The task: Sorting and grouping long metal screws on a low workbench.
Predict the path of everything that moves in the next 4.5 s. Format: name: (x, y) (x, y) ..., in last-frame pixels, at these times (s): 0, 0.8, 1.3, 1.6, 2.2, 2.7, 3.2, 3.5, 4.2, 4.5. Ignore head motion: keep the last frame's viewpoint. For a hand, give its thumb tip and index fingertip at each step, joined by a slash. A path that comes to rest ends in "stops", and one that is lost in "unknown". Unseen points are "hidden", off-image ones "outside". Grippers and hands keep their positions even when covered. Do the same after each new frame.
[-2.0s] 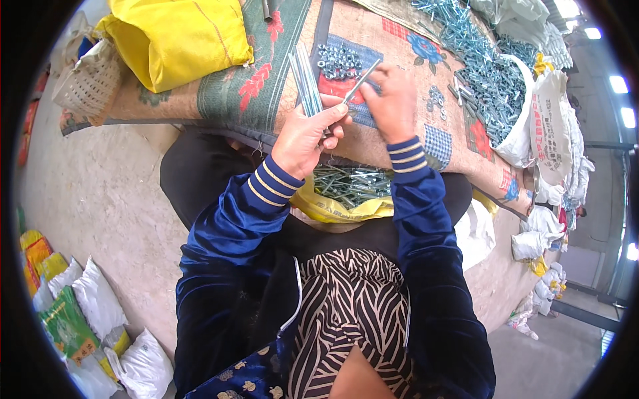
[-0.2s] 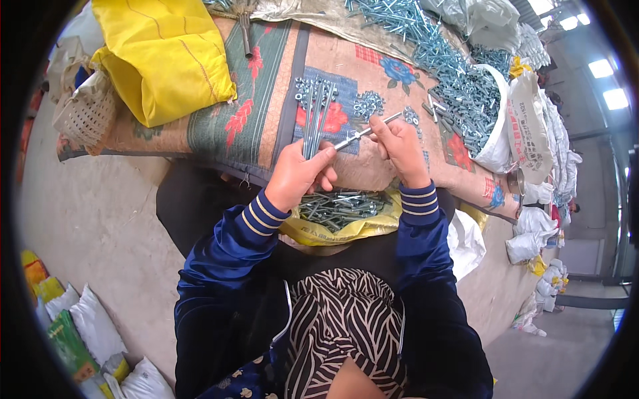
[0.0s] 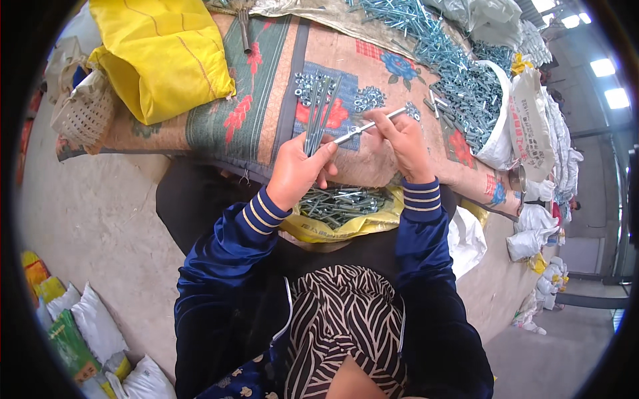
bunch of long metal screws: (318, 114) (322, 115) (329, 121) (357, 139) (327, 123) (329, 128) (308, 116) (300, 113) (304, 116) (305, 116)
long metal screw: (367, 126) (363, 127) (370, 133) (382, 127) hidden hidden hidden hidden hidden hidden
long metal screw: hidden hidden hidden hidden (345, 120) (359, 140) (349, 126) (344, 122) (350, 127) (351, 130)
left hand: (334, 146)/(334, 146) (334, 146)/(333, 146) (341, 151)/(339, 150) (342, 155)/(339, 144) (339, 148)/(346, 153) (341, 153)/(348, 154) (329, 141)/(333, 148) (324, 139)/(328, 143) stops
right hand: (375, 116)/(367, 118) (370, 115)/(366, 123) (356, 137)/(354, 137) (355, 133)/(358, 137) (425, 103)/(425, 96) (371, 137)/(366, 125) (406, 124)/(410, 123) (406, 124)/(411, 122) (388, 107)/(386, 106) (377, 114)/(373, 107)

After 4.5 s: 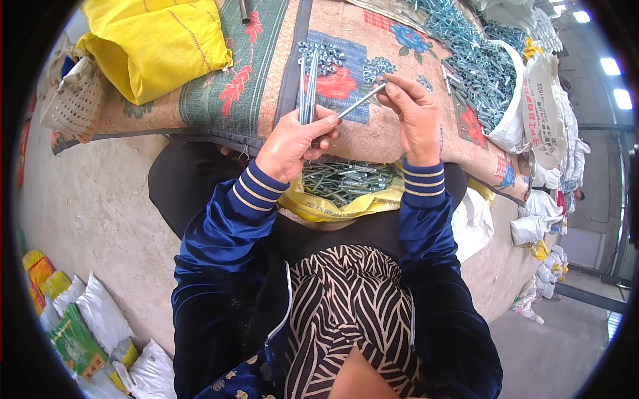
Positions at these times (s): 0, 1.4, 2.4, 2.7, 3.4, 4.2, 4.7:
bunch of long metal screws: (309, 88) (313, 83) (341, 104) (337, 98) (344, 100) (355, 114) (338, 105)
long metal screw: (359, 103) (359, 111) (387, 114) (378, 107) (383, 108) (388, 108) hidden
left hand: (335, 118)/(333, 120) (333, 107)/(339, 112) (353, 136)/(351, 138) (347, 126)/(346, 125) (347, 130)/(344, 128) (349, 135)/(344, 128) (340, 127)/(347, 131)
right hand: (388, 87)/(383, 78) (345, 118)/(343, 112) (379, 101)/(379, 102) (384, 88)/(377, 98) (373, 109)/(368, 100) (365, 115)/(362, 117) (450, 87)/(457, 80)

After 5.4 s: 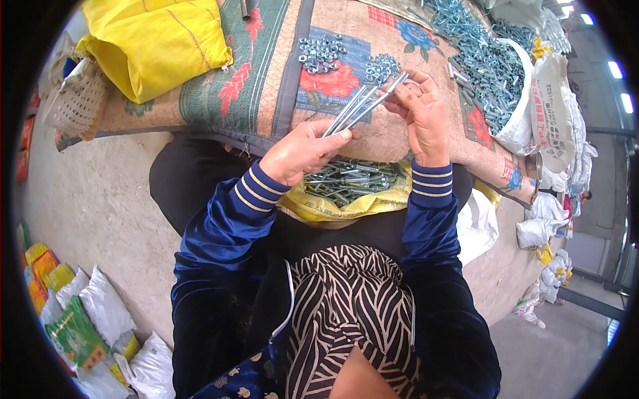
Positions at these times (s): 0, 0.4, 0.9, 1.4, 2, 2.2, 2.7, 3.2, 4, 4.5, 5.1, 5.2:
bunch of long metal screws: (349, 111) (350, 111) (328, 91) (320, 85) (320, 88) (318, 88) (320, 87) (323, 92) (289, 77) (320, 85) (329, 96) (326, 94)
long metal screw: (375, 104) (370, 118) (360, 95) (354, 88) (354, 97) (353, 95) (353, 96) (358, 101) (332, 75) (359, 103) (377, 103) (377, 103)
left hand: (349, 135)/(357, 139) (347, 133)/(353, 138) (338, 114)/(344, 121) (333, 109)/(340, 112) (335, 116)/(335, 117) (334, 115)/(335, 117) (335, 115)/(335, 116) (335, 119)/(337, 120) (315, 101)/(317, 98) (331, 112)/(337, 111) (344, 125)/(341, 126) (341, 123)/(338, 122)
right hand: (401, 85)/(404, 71) (382, 115)/(385, 102) (435, 102)/(442, 102) (395, 78)/(400, 78) (406, 83)/(408, 80) (403, 78)/(405, 74) (408, 86)/(409, 85) (392, 80)/(386, 74) (342, 65)/(344, 57) (377, 94)/(377, 83) (380, 91)/(372, 92) (375, 90)/(371, 92)

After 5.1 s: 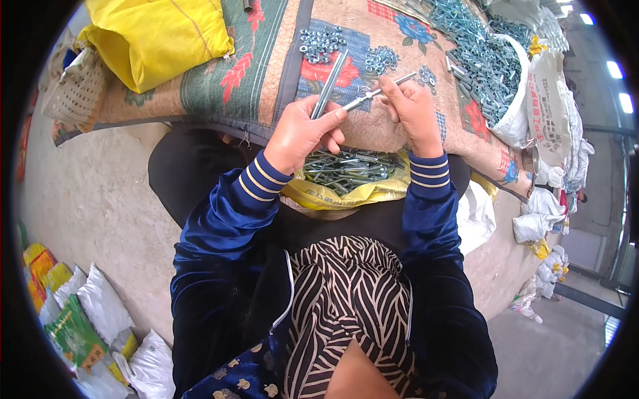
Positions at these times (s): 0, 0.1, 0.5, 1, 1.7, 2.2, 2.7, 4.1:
bunch of long metal screws: (329, 85) (327, 82) (333, 83) (357, 105) (342, 89) (359, 109) hidden hidden
long metal screw: (377, 92) (377, 92) (377, 92) (390, 92) (342, 139) hidden hidden hidden
long metal screw: hidden hidden hidden hidden hidden (376, 106) (358, 113) (343, 72)
long metal screw: hidden hidden hidden hidden hidden hidden (332, 79) (308, 71)
left hand: (345, 112)/(342, 114) (342, 110)/(339, 110) (344, 112)/(340, 112) (351, 120)/(344, 119) (343, 114)/(349, 118) (351, 130)/(358, 138) (336, 98)/(349, 106) (324, 94)/(333, 95)
right hand: (380, 80)/(372, 81) (375, 80)/(371, 82) (391, 79)/(375, 75) (367, 99)/(369, 99) (450, 83)/(448, 77) (412, 85)/(411, 74) (351, 123)/(351, 113) (390, 80)/(392, 76)

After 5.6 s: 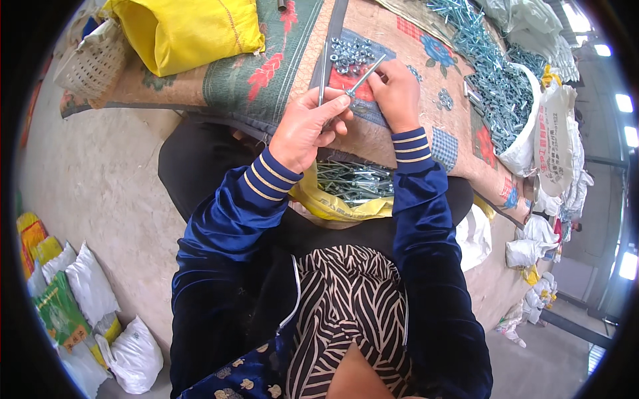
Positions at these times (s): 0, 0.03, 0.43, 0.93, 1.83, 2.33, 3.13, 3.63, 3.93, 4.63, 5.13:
long metal screw: (363, 79) (364, 79) (386, 100) (389, 110) (402, 109) (408, 110) (406, 106) (403, 130) hidden hidden hidden
long metal screw: (323, 75) (323, 75) (348, 85) (353, 90) (366, 99) (358, 98) (370, 104) (368, 111) (372, 93) (401, 114) (377, 127)
left hand: (344, 99)/(347, 98) (344, 100)/(346, 99) (361, 114)/(360, 114) (360, 114)/(365, 115) (368, 117)/(373, 139) (370, 126)/(369, 124) (371, 125)/(370, 125) (362, 127)/(356, 128) (363, 114)/(372, 117) (376, 140)/(384, 141) (368, 121)/(371, 122)
right hand: (369, 72)/(372, 68) (372, 72)/(375, 69) (416, 90)/(412, 79) (418, 102)/(419, 82) (424, 95)/(408, 96) (396, 100)/(391, 109) (402, 101)/(404, 90) (396, 141)/(394, 134) (470, 90)/(473, 85) (437, 97)/(429, 83) (375, 139)/(371, 126)

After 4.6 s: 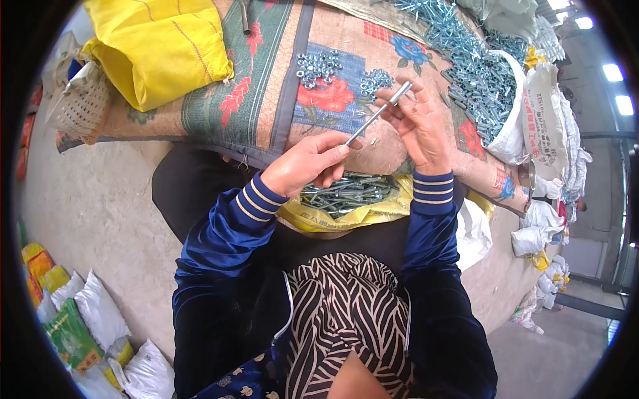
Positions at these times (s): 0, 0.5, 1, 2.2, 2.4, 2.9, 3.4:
long metal screw: (371, 120) (350, 136) (344, 100) (354, 116) (337, 90) (347, 104) (357, 127)
left hand: (348, 149)/(359, 148) (337, 131)/(343, 131) (329, 122)/(339, 124) (332, 130)/(343, 139) (320, 115)/(333, 121) (324, 126)/(328, 127) (322, 119)/(338, 131)
right hand: (406, 96)/(399, 84) (349, 148)/(344, 136) (419, 103)/(422, 98) (379, 94)/(381, 91) (361, 70)/(361, 67) (373, 86)/(369, 77) (356, 122)/(351, 123)

